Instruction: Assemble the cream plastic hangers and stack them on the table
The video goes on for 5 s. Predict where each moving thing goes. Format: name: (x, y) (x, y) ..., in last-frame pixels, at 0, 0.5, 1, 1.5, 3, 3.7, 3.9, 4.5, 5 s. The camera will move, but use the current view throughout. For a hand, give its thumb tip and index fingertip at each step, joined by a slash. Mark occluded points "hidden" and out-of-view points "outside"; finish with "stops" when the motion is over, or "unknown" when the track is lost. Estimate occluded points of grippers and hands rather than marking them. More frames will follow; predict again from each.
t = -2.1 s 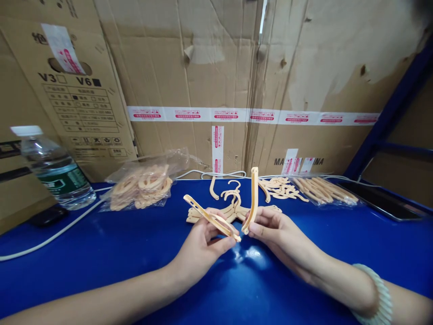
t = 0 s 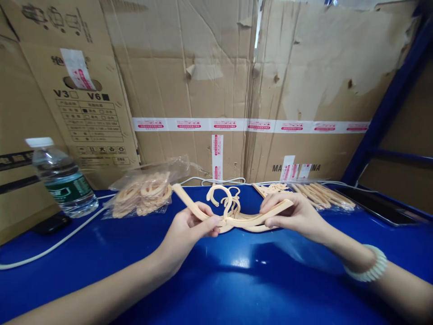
cream hanger half with hook: (203, 214) (214, 227) (217, 236) (218, 230) stops
cream hanger arm: (264, 217) (262, 227) (261, 234) (260, 227) stops
left hand: (222, 219)/(211, 217) (201, 225)/(199, 222) (198, 232)/(197, 237) (201, 228)/(199, 235) (193, 220)/(190, 225) (193, 222)/(192, 229) (194, 222)/(194, 229) (196, 224)/(197, 232) (197, 222)/(199, 228)
right hand: (265, 224)/(265, 215) (271, 230)/(273, 226) (272, 232)/(272, 232) (272, 223)/(273, 226) (253, 264)/(246, 272) stops

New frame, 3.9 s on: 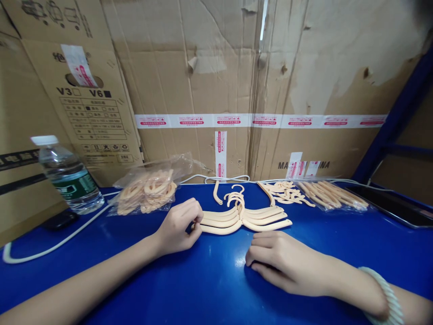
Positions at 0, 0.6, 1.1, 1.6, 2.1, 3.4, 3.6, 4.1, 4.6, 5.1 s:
cream hanger arm: (216, 193) (216, 193) (216, 193) (216, 193) (216, 193) (216, 193) (216, 193) (216, 199) (217, 197) (224, 217)
cream hanger hook: (238, 188) (238, 188) (238, 188) (238, 188) (238, 188) (238, 188) (239, 189) (242, 188) (250, 185) (254, 219)
left hand: (197, 221)/(197, 228) (199, 222)/(199, 231) (200, 221)/(202, 227) (200, 219)/(196, 226) (197, 221)/(194, 227) (212, 190)/(219, 193) (210, 190)/(221, 191) (216, 200)/(223, 201) (208, 195)/(221, 198) (231, 232)/(233, 234)
right hand: (256, 264)/(252, 273) (256, 267)/(253, 276) (256, 265)/(251, 274) (256, 265)/(251, 273) (256, 265)/(251, 274) (249, 194)/(240, 189) (244, 199)/(234, 192) (242, 196)/(239, 195) (260, 178)/(255, 180) (258, 213)/(250, 207)

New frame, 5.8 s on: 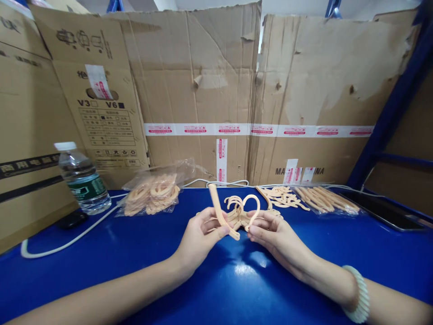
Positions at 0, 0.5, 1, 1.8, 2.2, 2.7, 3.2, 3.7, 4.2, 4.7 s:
cream hanger arm: (219, 214) (216, 231) (217, 232) (217, 233) (217, 231) (219, 223) stops
cream hanger hook: (251, 209) (249, 213) (247, 214) (249, 216) (250, 218) (247, 218) (230, 218) (228, 217) (228, 216) (226, 223)
cream hanger arm: (266, 198) (266, 198) (266, 198) (266, 198) (266, 198) (266, 198) (266, 198) (264, 196) (260, 195) (249, 209)
left hand: (231, 228)/(223, 213) (234, 237)/(226, 239) (236, 239)/(227, 242) (237, 242)/(226, 243) (240, 241)/(228, 239) (239, 238)/(226, 225) (243, 240)/(227, 226) (242, 235)/(226, 225) (242, 238)/(225, 226) (242, 242)/(228, 227)
right hand: (249, 231)/(249, 222) (248, 230)/(245, 231) (247, 230)/(245, 232) (245, 234)/(247, 235) (245, 234)/(247, 235) (241, 236)/(244, 241) (255, 212)/(250, 209) (271, 204)/(265, 209) (268, 193)/(262, 193) (251, 227)/(249, 216)

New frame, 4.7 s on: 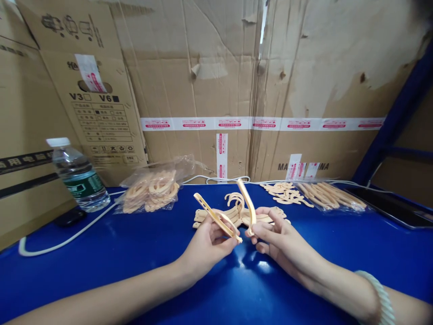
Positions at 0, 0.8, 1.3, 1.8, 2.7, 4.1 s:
cream hanger arm: (216, 218) (220, 220) (219, 222) (211, 218) (215, 230) (218, 205)
cream hanger hook: (226, 221) (232, 223) (233, 221) (236, 206) (236, 203) (227, 192)
cream hanger arm: (250, 207) (261, 218) (259, 218) (272, 219) (268, 231) (246, 210)
stack of cream hangers: (239, 212) (239, 212) (239, 212) (239, 212) (239, 212) (231, 195)
left hand: (243, 241)/(228, 226) (245, 248)/(230, 227) (244, 247)/(231, 226) (238, 229)/(222, 219) (213, 232)/(207, 230) (226, 208)/(220, 194)
right hand: (253, 226)/(251, 214) (248, 243)/(246, 237) (243, 249)/(248, 245) (249, 230)/(254, 229) (288, 227)/(288, 228) (236, 209)/(240, 193)

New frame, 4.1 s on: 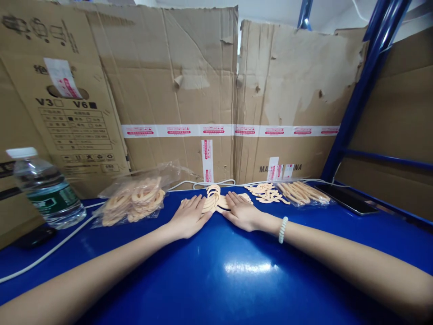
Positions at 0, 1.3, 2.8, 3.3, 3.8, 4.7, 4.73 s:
cream hanger arm: (231, 212) (235, 208) (235, 208) (235, 208) (235, 208) (238, 207) (238, 204)
small cream hanger end piece: hidden hidden hidden (278, 200) (262, 187) (267, 194) (267, 193)
left hand: (212, 212)/(207, 199) (202, 227)/(208, 213) (200, 223)/(204, 208) (199, 222)/(204, 208) (197, 216)/(205, 209) (197, 214)/(200, 216) (197, 213)/(200, 216)
right hand: (222, 212)/(226, 196) (245, 216)/(236, 215) (281, 199)/(283, 201) (280, 201)/(283, 201) (263, 200)/(266, 198) (260, 201)/(263, 203) (260, 200)/(263, 202)

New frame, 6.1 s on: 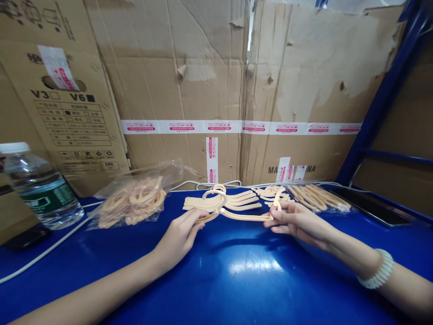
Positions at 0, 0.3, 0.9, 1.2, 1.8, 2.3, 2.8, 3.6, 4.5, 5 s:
cream hanger arm: (204, 220) (204, 221) (206, 221) (206, 222) (204, 221) (204, 212) (202, 244) (200, 242) stops
cream hanger hook: (214, 198) (217, 199) (220, 200) (221, 200) (218, 187) (219, 181) (224, 215) stops
cream hanger arm: (247, 218) (248, 220) (248, 220) (247, 219) (247, 217) (250, 199) (254, 240) (251, 236) stops
small cream hanger end piece: (277, 202) (276, 205) (277, 201) (279, 200) (283, 200) (288, 193) (288, 234) (285, 233) stops
left hand: (202, 221)/(210, 219) (202, 222)/(211, 220) (203, 223)/(212, 221) (202, 223)/(212, 221) (202, 223)/(211, 219) (203, 214)/(209, 213) (186, 241)/(192, 246) (182, 240)/(187, 245) (181, 238)/(187, 241) (180, 236)/(186, 236)
right hand: (268, 213)/(273, 214) (266, 213)/(271, 217) (265, 213)/(273, 215) (265, 212)/(273, 214) (267, 211)/(274, 213) (293, 187)/(288, 185) (290, 234)/(294, 232) (286, 233)/(290, 231) (285, 231)/(291, 230) (295, 227)/(291, 226)

